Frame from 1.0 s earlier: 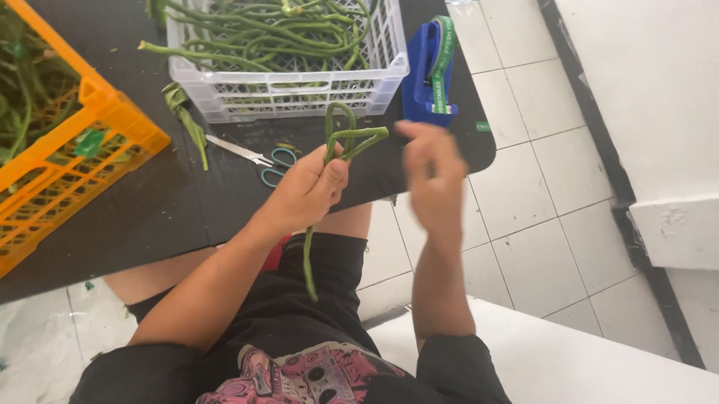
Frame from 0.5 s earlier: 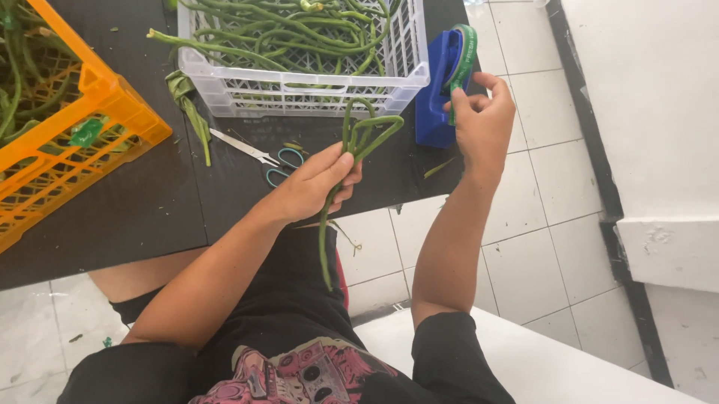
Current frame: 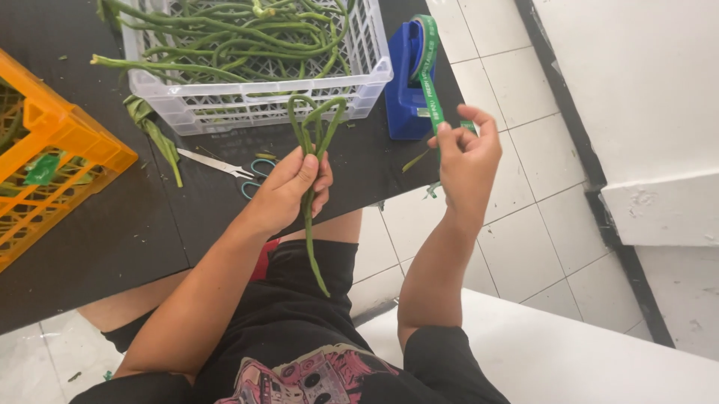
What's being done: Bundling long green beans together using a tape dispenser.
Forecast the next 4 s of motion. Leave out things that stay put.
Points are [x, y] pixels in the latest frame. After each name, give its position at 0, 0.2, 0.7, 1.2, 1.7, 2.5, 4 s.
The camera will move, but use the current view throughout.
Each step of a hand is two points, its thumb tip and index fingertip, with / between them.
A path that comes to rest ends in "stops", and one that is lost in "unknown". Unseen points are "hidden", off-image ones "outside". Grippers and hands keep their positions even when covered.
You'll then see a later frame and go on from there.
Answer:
folded bunch of long green beans: [311, 159] [316, 160] [315, 164] [316, 167] [313, 163] [219, 200] [202, 238]
strip of green printed tape: [437, 121] [430, 138] [431, 136] [428, 132] [379, 164] [240, 224] [185, 245]
left hand: [310, 153]/[326, 170] [315, 152]/[330, 174] [318, 153]/[331, 174] [319, 155]/[334, 178] [315, 157]/[329, 175] [224, 200]/[245, 213] [157, 255]/[198, 270]
right hand: [442, 129]/[456, 111] [430, 134]/[436, 130] [430, 126]/[428, 131] [421, 134]/[424, 137] [379, 167]/[382, 165] [252, 224]/[249, 218] [198, 238]/[213, 226]

